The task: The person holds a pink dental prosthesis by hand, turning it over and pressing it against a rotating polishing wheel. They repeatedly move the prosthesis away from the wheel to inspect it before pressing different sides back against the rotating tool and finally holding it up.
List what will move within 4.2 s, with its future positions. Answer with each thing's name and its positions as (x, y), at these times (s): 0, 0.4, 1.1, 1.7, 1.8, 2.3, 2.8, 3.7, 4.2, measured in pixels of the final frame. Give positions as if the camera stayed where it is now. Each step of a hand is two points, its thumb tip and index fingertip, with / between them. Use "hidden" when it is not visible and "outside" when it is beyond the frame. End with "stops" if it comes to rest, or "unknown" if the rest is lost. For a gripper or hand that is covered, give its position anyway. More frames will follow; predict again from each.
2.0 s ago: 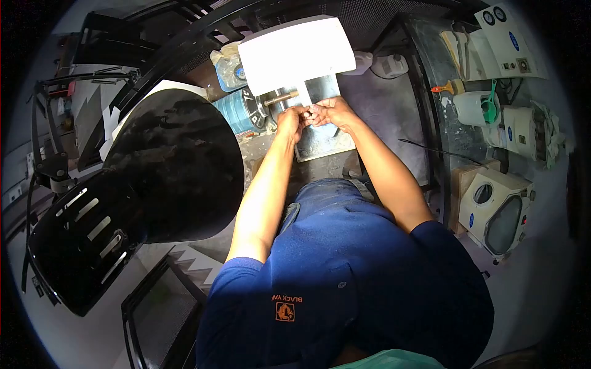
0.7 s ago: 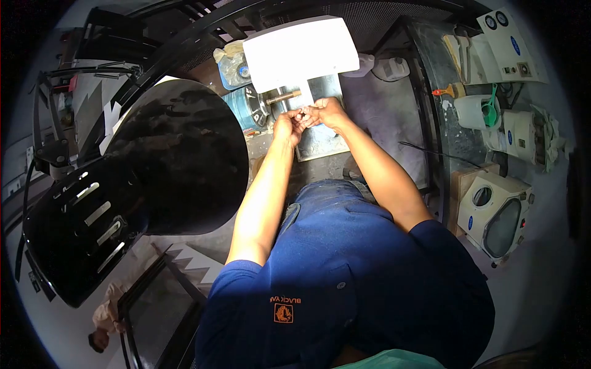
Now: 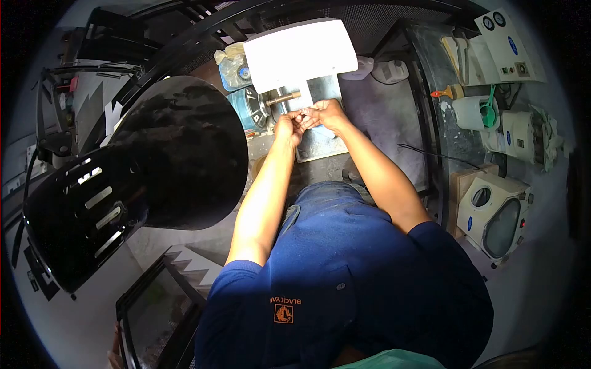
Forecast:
pink dental prosthesis: (301, 115) (305, 114) (307, 118) (310, 111) (309, 111) (310, 110) (310, 110) (258, 202) (243, 219)
left hand: (297, 108)/(301, 109) (303, 107)/(305, 107) (304, 114)/(304, 111) (309, 105)/(309, 105) (307, 105)/(309, 104) (307, 105)/(307, 104) (310, 105)/(310, 103) (260, 203)/(256, 186) (244, 217)/(238, 203)
right hand: (305, 107)/(307, 111) (310, 105)/(310, 110) (311, 116)/(308, 115) (315, 104)/(313, 105) (315, 104)/(313, 105) (315, 103)/(313, 105) (315, 103)/(314, 105) (282, 202)/(275, 201) (262, 224)/(258, 220)

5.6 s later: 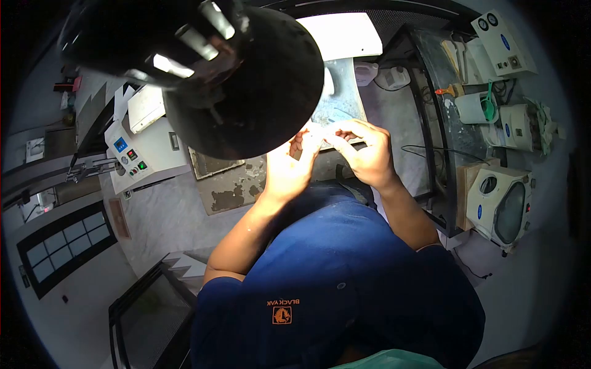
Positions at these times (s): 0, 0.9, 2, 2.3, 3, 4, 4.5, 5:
pink dental prosthesis: (316, 131) (325, 98) (324, 99) (322, 100) (321, 112) (325, 119) (325, 115) (346, 116)
left hand: (319, 137)/(319, 131) (320, 92)/(323, 94) (319, 94)/(322, 95) (314, 96)/(317, 96) (320, 114)/(319, 106) (321, 117)/(323, 115) (323, 114)/(326, 112) (339, 125)/(337, 117)
right hand: (333, 136)/(334, 129) (328, 96)/(325, 96) (330, 97)/(328, 98) (327, 97)/(324, 98) (327, 114)/(325, 110) (331, 120)/(336, 116) (336, 116)/(337, 113) (366, 121)/(367, 108)

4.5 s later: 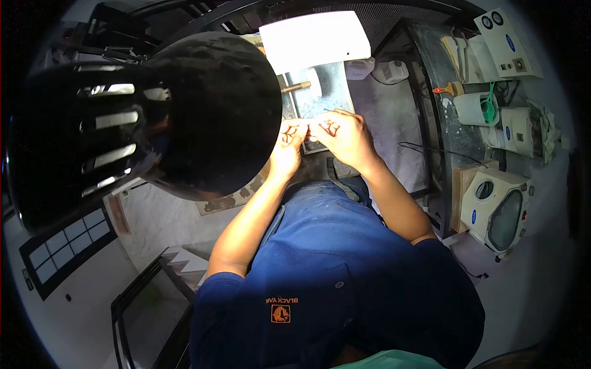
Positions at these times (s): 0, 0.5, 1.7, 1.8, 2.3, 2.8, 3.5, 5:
pink dental prosthesis: (308, 124) (319, 140) (323, 100) (321, 99) (313, 102) (311, 101) (316, 115) (314, 102)
left hand: (307, 123)/(309, 120) (313, 148)/(310, 140) (319, 98)/(322, 98) (315, 97)/(319, 97) (306, 98)/(308, 97) (304, 97)/(307, 96) (310, 112)/(312, 112) (306, 96)/(304, 96)
right hand: (319, 125)/(321, 122) (339, 146)/(341, 132) (330, 98)/(331, 98) (327, 96)/(329, 95) (316, 100)/(319, 101) (314, 99)/(316, 102) (322, 110)/(321, 108) (317, 98)/(314, 101)

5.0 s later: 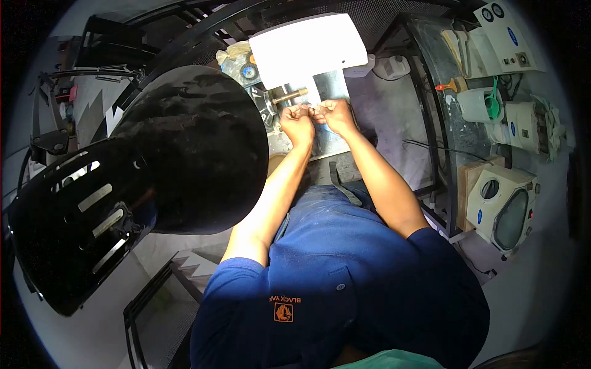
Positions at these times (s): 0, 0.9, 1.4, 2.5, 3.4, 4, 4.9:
pink dental prosthesis: (313, 108) (315, 107) (314, 108) (315, 106) (315, 107) (314, 108) (305, 117)
left hand: (304, 102)/(303, 103) (307, 100)/(306, 101) (307, 102)/(305, 103) (308, 100)/(306, 101) (308, 100)/(306, 101) (307, 100)/(305, 102) (298, 116)/(297, 118)
right hand: (316, 104)/(314, 107) (319, 100)/(318, 104) (319, 104)/(315, 105) (321, 101)/(318, 102) (320, 102)/(317, 105) (321, 103)/(318, 104) (327, 127)/(329, 107)

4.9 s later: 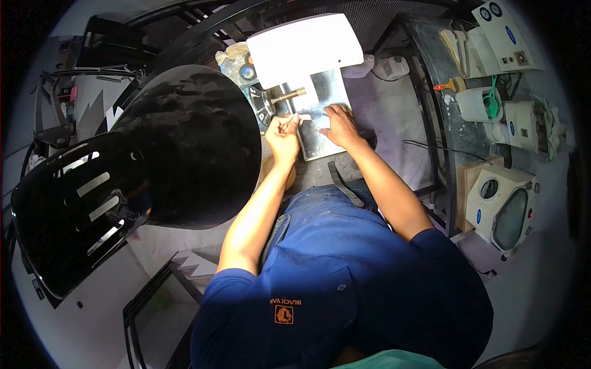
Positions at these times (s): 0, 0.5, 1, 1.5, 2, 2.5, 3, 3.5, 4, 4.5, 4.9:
pink dental prosthesis: (303, 117) (300, 119) (297, 120) (296, 118) (295, 118) (294, 118) (313, 112) (314, 106) stops
blue polishing compound bar: (325, 123) (319, 109) (315, 108) (316, 108) (318, 110) (321, 115) (325, 119) (328, 123) (328, 123) hidden hidden
left hand: (296, 116)/(294, 118) (292, 121)/(288, 123) (292, 121)/(288, 120) (290, 120)/(286, 118) (287, 119)/(283, 119) (287, 119)/(284, 118) (304, 109)/(304, 110) (306, 100)/(305, 101) stops
right hand: (325, 127)/(327, 107) (314, 115)/(329, 103) (305, 111)/(319, 109) (307, 111)/(322, 105) (312, 112)/(326, 99) (308, 115)/(324, 104) (318, 118)/(320, 117) (323, 101)/(321, 101) stops

